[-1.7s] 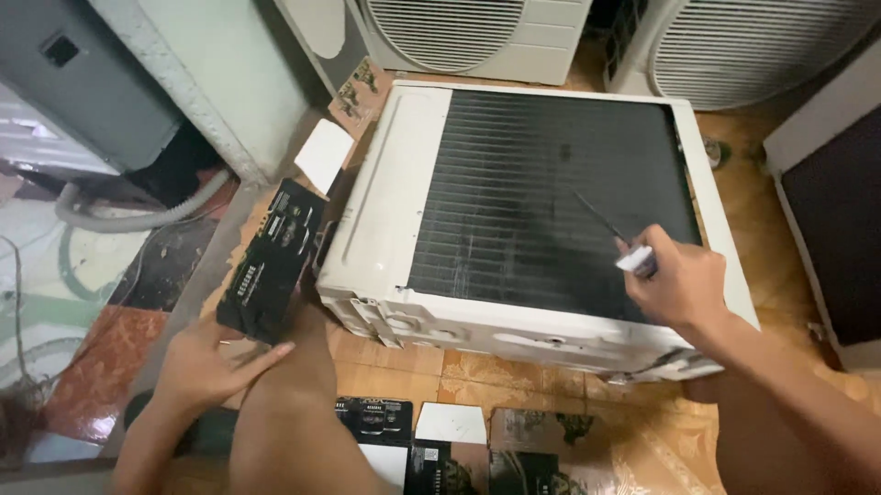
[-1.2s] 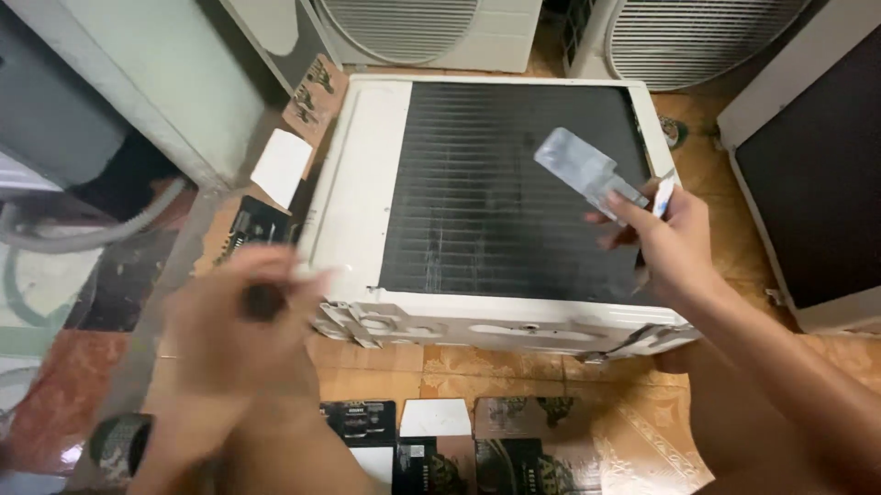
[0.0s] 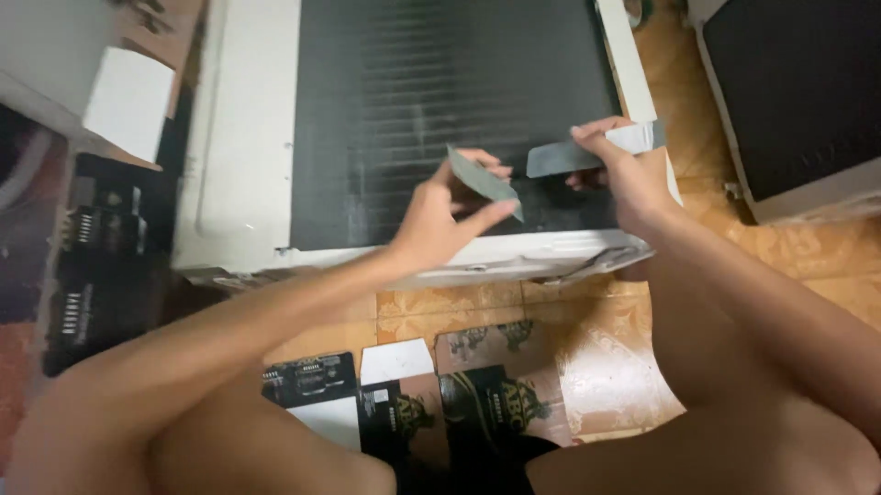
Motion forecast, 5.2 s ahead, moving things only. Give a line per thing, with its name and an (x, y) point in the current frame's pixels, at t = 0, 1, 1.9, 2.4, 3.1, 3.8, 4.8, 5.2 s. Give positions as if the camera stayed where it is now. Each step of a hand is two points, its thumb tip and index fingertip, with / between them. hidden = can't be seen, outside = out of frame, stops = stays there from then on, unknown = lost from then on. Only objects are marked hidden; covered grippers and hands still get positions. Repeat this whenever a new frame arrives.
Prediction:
metal scraper with white-taped handle: (595, 148) (573, 176) (585, 166) (529, 168) (496, 165) (492, 138) (476, 135) (476, 138)
plain grey metal blade: (483, 182) (492, 182) (441, 138) (384, 107) (384, 116) (365, 161) (386, 143) (380, 141)
left hand: (513, 208)/(496, 166) (510, 214)/(501, 173) (460, 153)/(464, 130) (411, 144)/(398, 112) (389, 159)/(374, 97) (387, 155)/(363, 132) (415, 153)/(395, 129) (398, 153)/(394, 128)
right hand: (576, 132)/(582, 136) (556, 181)/(551, 171) (550, 156)/(540, 155) (503, 155)/(492, 160) (463, 167)/(472, 168) (467, 132)/(478, 151) (445, 136)/(469, 165) (438, 143)/(466, 167)

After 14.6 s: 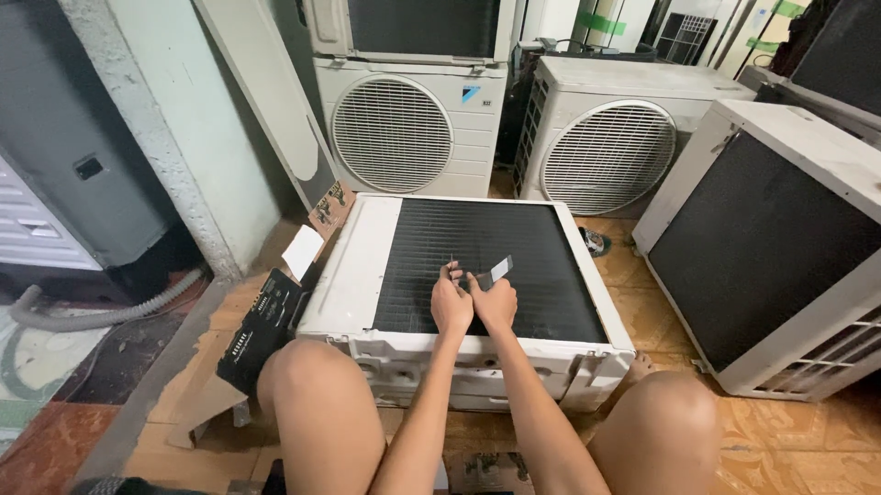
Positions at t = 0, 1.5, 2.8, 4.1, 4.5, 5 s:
left hand: (455, 287)/(456, 267) (453, 286)/(454, 265) (456, 281)/(457, 262) (465, 278)/(458, 274) (463, 271)/(460, 276) (464, 266)/(458, 281)
right hand: (466, 274)/(483, 292) (464, 271)/(479, 292) (461, 276)/(473, 287) (459, 263)/(486, 262) (465, 264)/(474, 281) (466, 268)/(468, 285)

